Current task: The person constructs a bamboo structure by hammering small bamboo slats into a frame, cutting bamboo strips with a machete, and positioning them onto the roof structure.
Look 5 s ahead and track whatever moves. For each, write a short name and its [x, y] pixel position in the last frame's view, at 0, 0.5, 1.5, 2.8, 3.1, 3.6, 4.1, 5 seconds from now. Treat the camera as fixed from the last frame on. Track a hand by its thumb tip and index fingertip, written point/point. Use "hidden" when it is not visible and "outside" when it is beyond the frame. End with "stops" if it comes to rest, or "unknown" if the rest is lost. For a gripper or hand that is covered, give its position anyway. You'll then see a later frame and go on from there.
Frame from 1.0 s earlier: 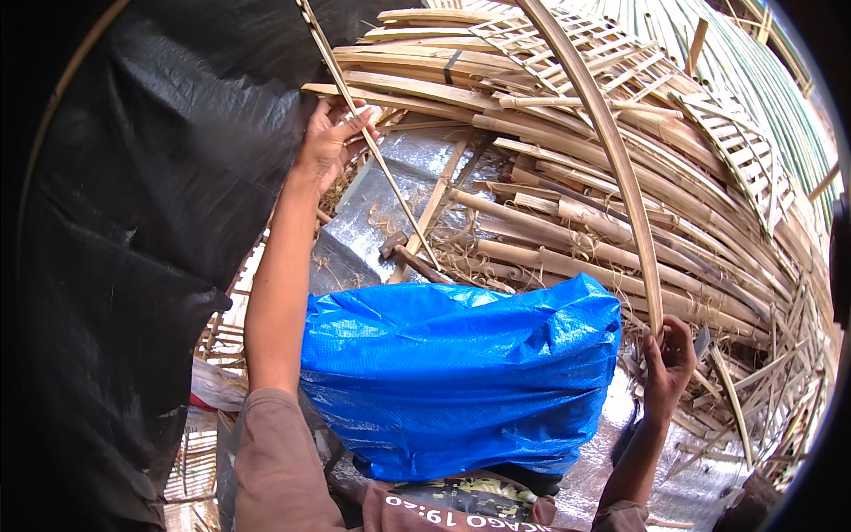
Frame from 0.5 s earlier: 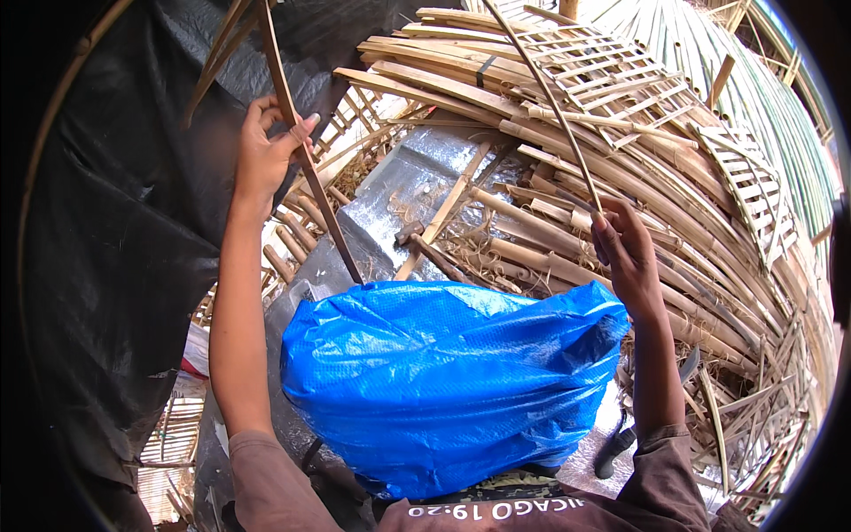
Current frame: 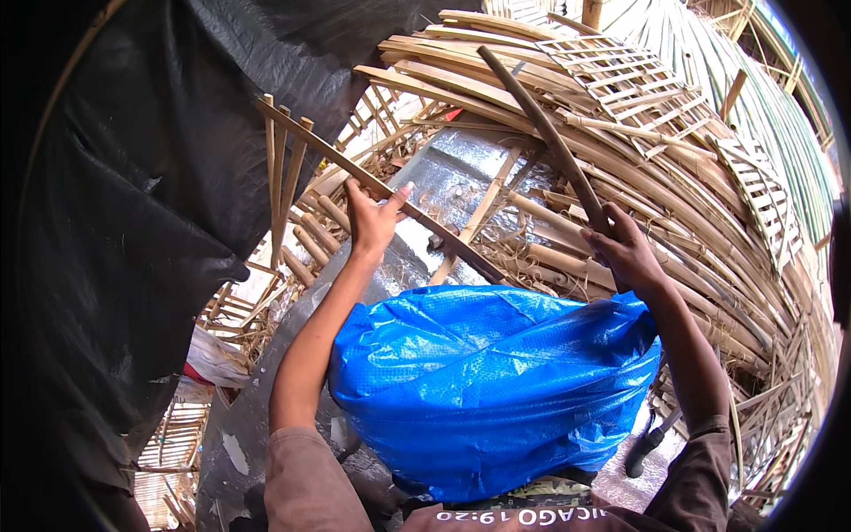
bamboo frame with three slats: [339, 162] [319, 125] [403, 166] [434, 256] [418, 252] [404, 253] [404, 262] [402, 266]
long bamboo strip: [558, 149] [418, 98] [504, 145] [472, 227] [464, 214] [437, 169] [424, 201] [433, 222]
left hand: [410, 185]/[377, 177] [429, 150]/[384, 143] [338, 301]/[337, 308] [357, 356]/[357, 343] [346, 344]/[342, 328] [342, 351]/[338, 334] [348, 365]/[340, 347] [353, 386]/[337, 358]
right hand: [583, 232]/[593, 229] [467, 204]/[485, 201] [543, 234]/[551, 234] [535, 281]/[530, 273] [538, 277]/[530, 265] [517, 223]/[520, 214] [463, 266]/[470, 256] [466, 277]/[458, 275]

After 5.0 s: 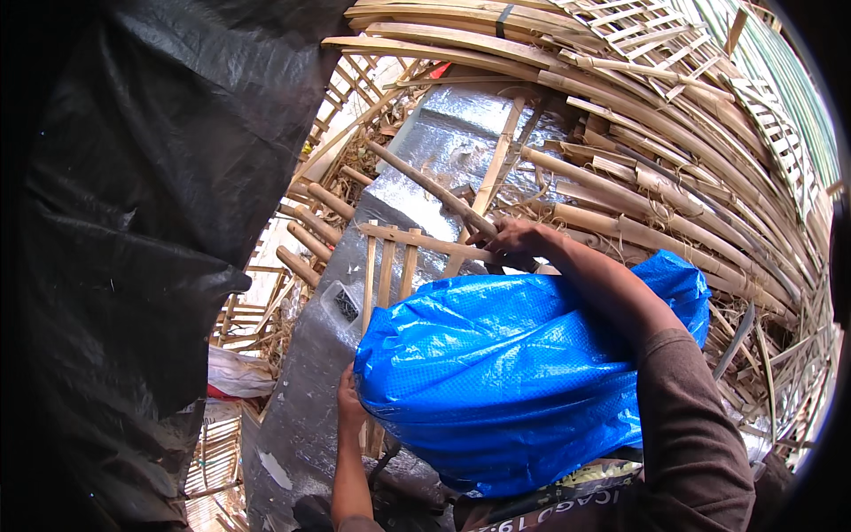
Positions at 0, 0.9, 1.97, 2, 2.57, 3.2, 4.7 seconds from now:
bamboo frame with three slats: [412, 247] [410, 244] [401, 231] [400, 230] [406, 234] [453, 247] [465, 248]
long bamboo strip: [439, 193] [471, 104] [553, 104] [554, 103] [569, 103] [564, 91] [549, 118]
hammer with wooden handle: [481, 237] [472, 161] [527, 145] [529, 144] [538, 152] [570, 144] [572, 221]
left hand: [381, 388]/[359, 361] [366, 363]/[374, 354] [355, 348]/[369, 344] [358, 350]/[368, 345] [360, 354]/[358, 347] [370, 344]/[373, 337] [349, 309]/[342, 297]
right hand: [486, 250]/[476, 248] [497, 209]/[481, 198] [514, 187]/[512, 170] [515, 186]/[513, 168] [527, 160]/[524, 142] [582, 165]/[574, 159] [629, 196]/[625, 191]

